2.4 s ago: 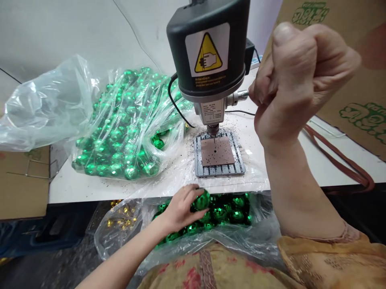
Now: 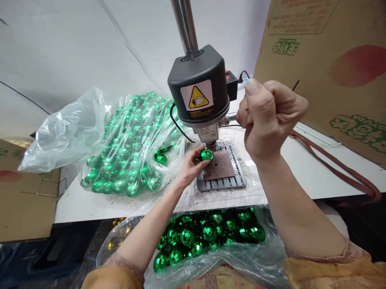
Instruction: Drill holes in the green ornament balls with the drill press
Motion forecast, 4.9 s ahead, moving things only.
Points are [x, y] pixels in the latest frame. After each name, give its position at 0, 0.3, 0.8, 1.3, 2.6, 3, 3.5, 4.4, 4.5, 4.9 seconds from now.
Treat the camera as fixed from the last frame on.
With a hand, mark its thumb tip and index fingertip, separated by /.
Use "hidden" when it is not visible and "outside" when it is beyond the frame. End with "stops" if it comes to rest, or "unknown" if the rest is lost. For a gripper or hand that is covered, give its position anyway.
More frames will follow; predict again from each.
drill press feed lever: [237, 116] [237, 116] [237, 116] [234, 117] [237, 125] [235, 120] [231, 119] [233, 117] stops
green faceted ornament ball: [206, 155] [212, 157] [215, 160] [215, 160] [215, 161] [214, 189] hidden hidden hidden hidden
green faceted ornament ball: [160, 158] [160, 158] [160, 158] [160, 158] [160, 158] [160, 158] [160, 158] [182, 157] [189, 158] [205, 156]
left hand: [209, 160]/[205, 148] [216, 164]/[210, 151] [222, 166]/[214, 154] [222, 167]/[213, 155] [222, 166]/[213, 155] [223, 196]/[214, 183] [226, 228]/[237, 225] [185, 152]/[186, 147] [192, 154]/[191, 150] [209, 158]/[203, 152]
right hand: [248, 81]/[254, 121] [247, 81]/[255, 121] [246, 83]/[255, 121] [248, 102]/[257, 138] [242, 138]/[261, 155] [246, 71]/[257, 109] [244, 76]/[255, 112] [246, 79]/[255, 116] [246, 78]/[254, 116] [246, 75]/[256, 115]

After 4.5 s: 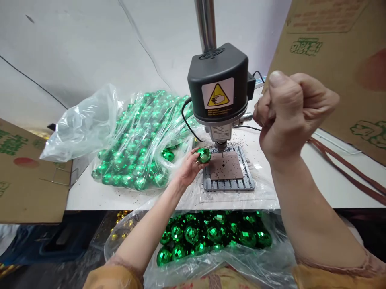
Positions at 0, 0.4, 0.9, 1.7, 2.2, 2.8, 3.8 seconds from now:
green faceted ornament ball: [204, 156] [216, 156] [222, 160] [224, 161] [224, 161] [224, 161] hidden
left hand: [201, 152]/[200, 149] [217, 158]/[212, 151] [225, 165]/[219, 153] [229, 167]/[222, 155] [229, 167]/[222, 155] [230, 166]/[222, 155] [182, 160]/[185, 160]
right hand: [272, 76]/[276, 116] [273, 72]/[278, 115] [274, 73]/[278, 115] [274, 109]/[280, 141] [265, 129]/[280, 152] [268, 122]/[276, 147] [272, 78]/[277, 117]

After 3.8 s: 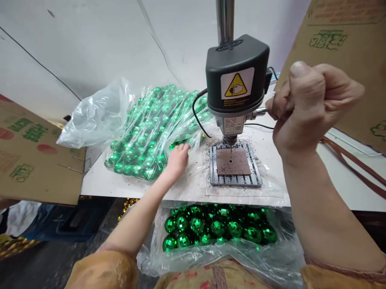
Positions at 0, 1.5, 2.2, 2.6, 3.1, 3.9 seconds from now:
drill press feed lever: [265, 110] [273, 107] [269, 108] [266, 113] [266, 116] [267, 104]
green faceted ornament ball: [176, 146] [228, 154] [233, 155] [232, 155] [232, 155] [222, 159]
left hand: [189, 153]/[192, 154] [231, 158]/[225, 148] [238, 162]/[229, 150] [237, 163]/[229, 150] [237, 163]/[229, 150] [230, 164]/[219, 154]
right hand: [293, 67]/[294, 108] [299, 63]/[295, 109] [294, 88]/[295, 127] [287, 110]/[297, 138] [279, 127]/[291, 146] [283, 39]/[292, 76]

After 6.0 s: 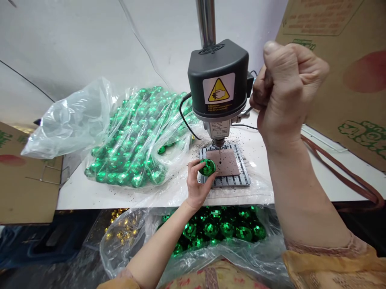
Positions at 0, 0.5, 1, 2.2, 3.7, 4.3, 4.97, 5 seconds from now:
green faceted ornament ball: [207, 168] [209, 168] [200, 180] [195, 180] [219, 154] [218, 154] [221, 151] [221, 151]
left hand: [214, 172]/[205, 163] [217, 175]/[205, 173] [216, 185]/[201, 183] [216, 188]/[203, 180] [226, 166]/[219, 152] stops
right hand: [267, 43]/[273, 85] [269, 45]/[275, 87] [271, 50]/[280, 89] [274, 45]/[273, 86] [271, 49]/[279, 90] [272, 58]/[275, 96] [275, 89]/[281, 125] [277, 94]/[283, 128]

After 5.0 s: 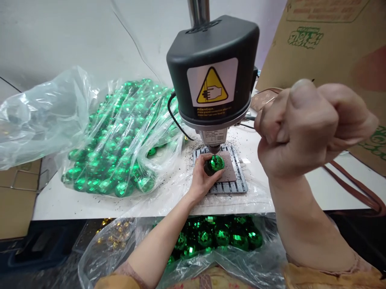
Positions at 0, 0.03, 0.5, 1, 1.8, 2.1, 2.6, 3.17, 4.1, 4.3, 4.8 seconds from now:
green faceted ornament ball: [217, 165] [216, 165] [217, 164] [216, 164] [196, 181] [200, 194] [231, 247] [231, 258] stops
green faceted ornament ball: [151, 152] [151, 152] [151, 152] [151, 152] [151, 152] [151, 152] [151, 152] [151, 152] [167, 146] [189, 161] [209, 175]
left hand: [223, 169]/[213, 157] [223, 169]/[213, 157] [223, 169]/[213, 157] [223, 169]/[212, 157] [205, 186]/[191, 180] [209, 202]/[199, 194] [239, 270]/[242, 253] [168, 165]/[177, 162] [173, 150]/[171, 140] [191, 159]/[187, 147] [217, 180]/[206, 164]
right hand: [306, 89]/[300, 138] [310, 97]/[301, 142] [259, 143]/[290, 164] [299, 96]/[295, 143] [302, 34]/[301, 104] [304, 34]/[299, 103] [309, 29]/[301, 101] [304, 47]/[295, 111] [306, 49]/[286, 115] [305, 53]/[291, 114] [312, 42]/[295, 114]

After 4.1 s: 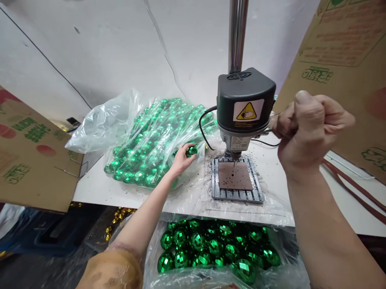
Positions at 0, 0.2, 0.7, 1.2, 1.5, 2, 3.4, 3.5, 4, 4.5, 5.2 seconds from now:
drill press feed lever: [270, 129] [269, 130] [273, 130] [274, 131] [276, 130] [275, 130] [271, 133] [271, 135] [271, 139] [271, 130] [269, 131]
green faceted ornament ball: [191, 151] [211, 163] [229, 175] [222, 164] [227, 165] [232, 169] [234, 170] [234, 170] [234, 171] [231, 193] hidden
left hand: [196, 155]/[195, 146] [214, 162]/[209, 153] [237, 181]/[226, 168] [226, 164]/[217, 158] [232, 168]/[223, 159] [239, 175]/[230, 162] [241, 176]/[232, 164] [241, 176]/[231, 164] [240, 176]/[231, 164] [238, 206]/[236, 190] [194, 170]/[201, 169]
right hand: [301, 95]/[293, 128] [300, 96]/[296, 128] [302, 93]/[299, 128] [303, 94]/[296, 129] [303, 94]/[293, 129] [300, 98]/[297, 129] [287, 136]/[300, 158] [283, 141]/[300, 162] [276, 152]/[296, 170] [298, 99]/[301, 128] [298, 103]/[301, 130]

